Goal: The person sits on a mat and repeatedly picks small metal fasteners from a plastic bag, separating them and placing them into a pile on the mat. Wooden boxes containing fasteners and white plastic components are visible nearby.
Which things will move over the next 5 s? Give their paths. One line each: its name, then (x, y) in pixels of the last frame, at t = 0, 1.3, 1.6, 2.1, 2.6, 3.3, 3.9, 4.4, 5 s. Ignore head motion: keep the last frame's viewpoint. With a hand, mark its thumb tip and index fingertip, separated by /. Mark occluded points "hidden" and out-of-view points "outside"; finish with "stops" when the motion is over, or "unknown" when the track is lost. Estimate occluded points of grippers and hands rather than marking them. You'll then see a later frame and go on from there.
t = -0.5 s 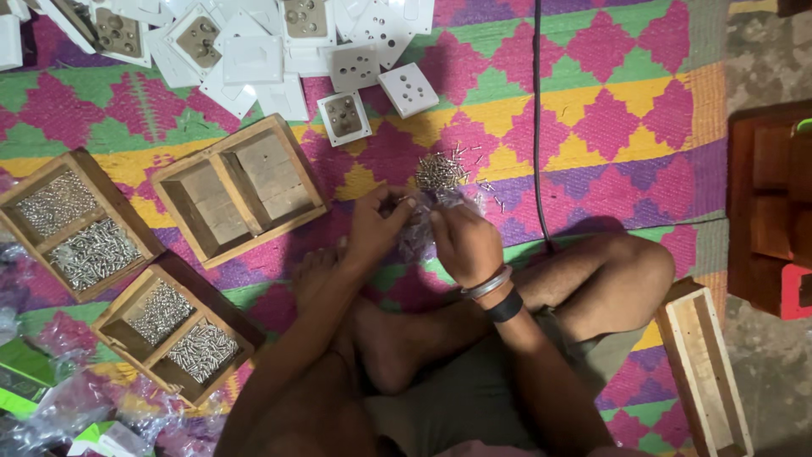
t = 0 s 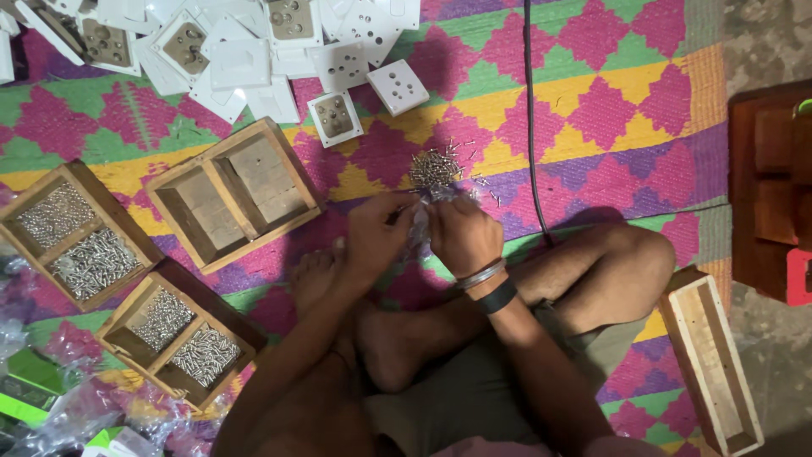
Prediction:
small screwdriver: (428, 208) (454, 192) (459, 189) (459, 189) (421, 202) (438, 198) (453, 193) (457, 201) (426, 212)
left hand: (415, 211)/(414, 201) (408, 184)/(414, 181) (414, 183)/(414, 180) (410, 191)/(408, 189) (341, 258)/(336, 252) (392, 213)/(388, 197) (412, 210)/(419, 205) (414, 212)/(416, 210) (413, 211)/(418, 201)
right hand: (435, 207)/(441, 210) (438, 193)/(433, 200) (439, 191)/(435, 198) (439, 195)/(434, 197) (423, 215)/(431, 210) (417, 210)/(421, 196) (431, 212)/(432, 211) (431, 215)/(436, 210) (433, 219)/(436, 220)

